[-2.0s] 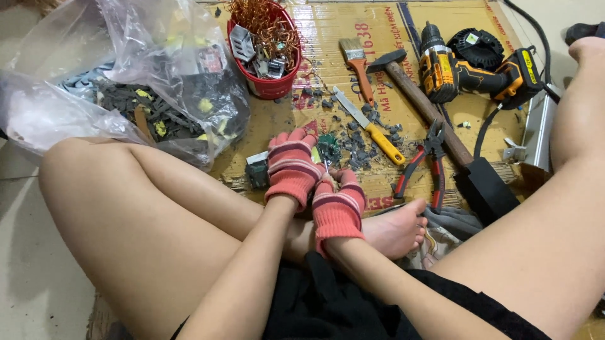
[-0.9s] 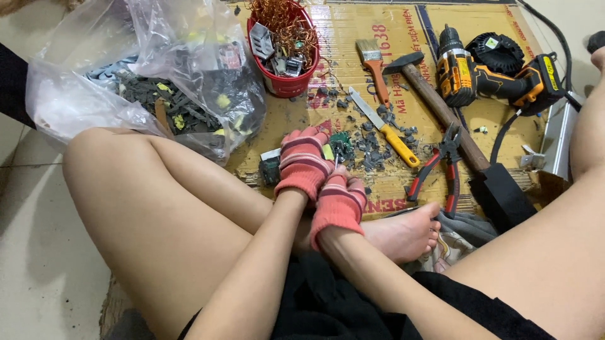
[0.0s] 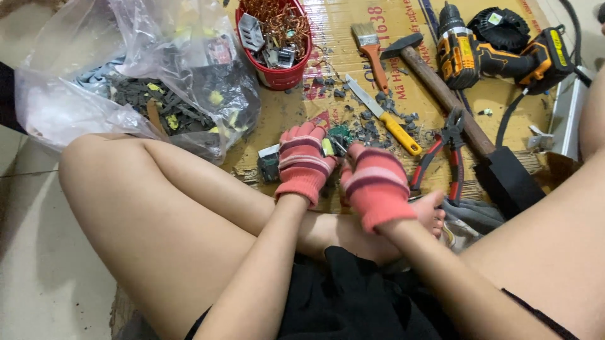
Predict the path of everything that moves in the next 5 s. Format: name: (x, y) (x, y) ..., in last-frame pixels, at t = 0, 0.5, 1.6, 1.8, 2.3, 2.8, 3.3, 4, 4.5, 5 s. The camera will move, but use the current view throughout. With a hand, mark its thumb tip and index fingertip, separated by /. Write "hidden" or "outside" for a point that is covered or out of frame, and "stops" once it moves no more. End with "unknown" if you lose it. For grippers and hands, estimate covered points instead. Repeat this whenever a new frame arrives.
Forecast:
green circuit board with yellow transformer: (310, 152) (313, 152) (317, 146) (314, 145) (321, 154) (318, 140) (316, 136) stops
screwdriver with wrapped tan handle: (350, 159) (412, 165) (396, 162) stops
red and black pliers: (447, 149) (447, 149) (459, 144) (457, 141) (452, 132) (399, 148) (383, 137) (375, 135) (370, 140) (390, 141)
left hand: (333, 158)/(324, 136) (348, 152)/(330, 133) (333, 159)/(306, 134) (322, 159)/(296, 141) (328, 170)/(311, 141) (318, 151)/(304, 122) (315, 142)/(300, 113) (314, 135)/(301, 108) (313, 133)/(302, 107) (316, 139)/(308, 114)
right hand: (350, 172)/(351, 156) (399, 174)/(399, 160) (428, 150)/(434, 149) (430, 151)/(436, 154) (430, 141)/(435, 146) (410, 177)/(412, 170) (397, 160)/(404, 140) (403, 169)/(399, 143) (382, 182)/(389, 155) (396, 169)/(405, 154)

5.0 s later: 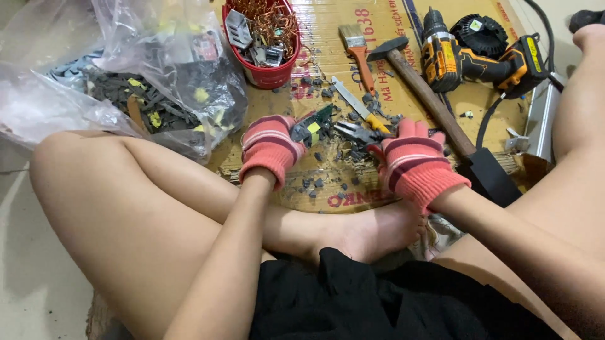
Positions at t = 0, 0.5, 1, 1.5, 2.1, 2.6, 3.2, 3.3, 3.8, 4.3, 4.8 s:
green circuit board with yellow transformer: (300, 131) (299, 133) (301, 134) (303, 136) (301, 139) (305, 154) (313, 159) (311, 154) (294, 125) (297, 142) (295, 146)
red and black pliers: (374, 142) (370, 133) (360, 136) (361, 145) (371, 161) (383, 167) (384, 167) (383, 164) (385, 132) (374, 143) (375, 132)
left hand: (302, 139)/(293, 113) (302, 140)/(296, 115) (305, 141)/(299, 117) (309, 150)/(304, 127) (302, 151)/(303, 128) (301, 164)/(306, 140) (313, 172)/(313, 154) (314, 168)/(311, 152) (300, 137)/(290, 123) (305, 146)/(297, 126) (306, 149)/(300, 128)
right hand: (380, 170)/(388, 154) (397, 158)/(393, 137) (388, 154)/(384, 145) (368, 165)/(367, 162) (384, 181)/(363, 177) (416, 179)/(389, 183) (405, 187)/(390, 179) (396, 182)/(383, 176) (402, 151)/(391, 151) (399, 168)/(388, 155) (390, 134)/(395, 132)

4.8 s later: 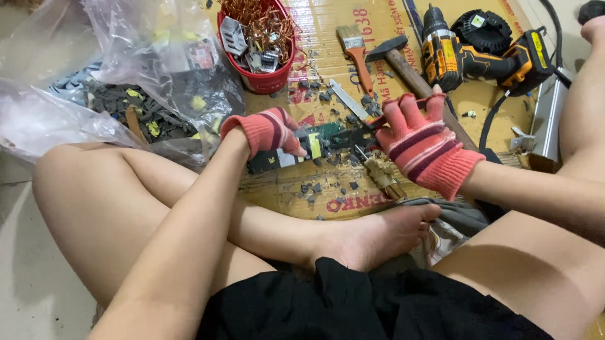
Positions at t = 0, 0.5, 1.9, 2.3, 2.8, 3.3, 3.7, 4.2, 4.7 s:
green circuit board with yellow transformer: (294, 151) (291, 154) (292, 155) (292, 155) (294, 153) (304, 157) (304, 137) (292, 125) (268, 126)
red and black pliers: (373, 135) (370, 141) (367, 153) (369, 146) (369, 151) (366, 158) (366, 134) (326, 148) (371, 160)
left hand: (305, 154)/(299, 133) (303, 156)/(300, 135) (302, 159)/(301, 137) (303, 158)/(301, 138) (303, 156)/(304, 136) (308, 168)/(300, 145) (312, 156)/(299, 136) (297, 141)/(279, 122) (330, 113)/(328, 109)
right hand: (389, 137)/(393, 135) (384, 145)/(388, 142) (388, 175)/(382, 165) (381, 166)/(373, 158) (389, 171)/(373, 157) (388, 178)/(384, 179) (378, 158)/(384, 151) (344, 161)/(328, 154) (403, 202)/(381, 196)

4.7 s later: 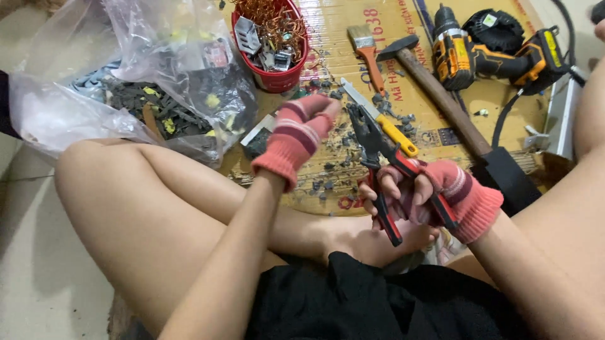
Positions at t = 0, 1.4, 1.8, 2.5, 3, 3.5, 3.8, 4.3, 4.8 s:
red and black pliers: (384, 159) (472, 139) stops
tiny copper wire component: hidden (364, 155) (362, 156) (365, 153) (379, 157) (372, 155) (373, 159) (371, 170) (371, 155)
left hand: (341, 113)/(339, 109) (357, 165)/(359, 159) (362, 159)/(360, 157) (364, 148)/(363, 151) (377, 147)/(375, 155) (391, 151)/(385, 162) (393, 155)/(385, 165) (392, 176)/(380, 182) (379, 162)/(373, 165)
right hand: (415, 202)/(394, 195) (376, 158)/(375, 162) (372, 154)/(373, 150) (377, 144)/(378, 153) (380, 145)/(386, 160) (377, 151)/(379, 168) (379, 152)/(375, 164) (371, 160)/(366, 166) (374, 153)/(368, 163)

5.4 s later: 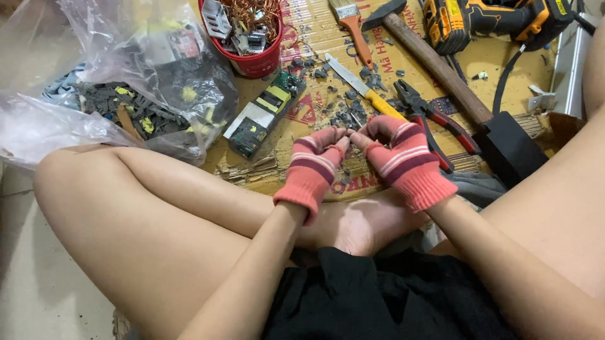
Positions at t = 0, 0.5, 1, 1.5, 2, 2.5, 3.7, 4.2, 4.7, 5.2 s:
yellow-handled knife: (367, 93) (367, 93) (367, 93) (367, 93) (366, 92) (378, 93) (354, 140) (351, 138) (347, 149) (344, 155)
tiny copper wire component: (348, 136) (347, 139) (347, 136) (348, 137) (331, 134) (327, 124) (330, 131) (332, 126) (322, 136) (324, 145)
left hand: (351, 135)/(350, 128) (346, 136)/(347, 139) (347, 133)/(344, 143) (351, 132)/(347, 131) (333, 127)/(334, 128) (322, 125)/(332, 114) (326, 117)/(331, 127) (332, 115)/(333, 115) (329, 137)/(330, 146) (333, 148)/(332, 134)
right hand: (354, 134)/(359, 138) (352, 146)/(351, 145) (359, 142)/(347, 145) (360, 137)/(348, 139) (375, 110)/(381, 98) (375, 107)/(374, 93) (362, 135)/(345, 136) (357, 130)/(340, 133) (347, 137)/(332, 143) (342, 147)/(327, 147)

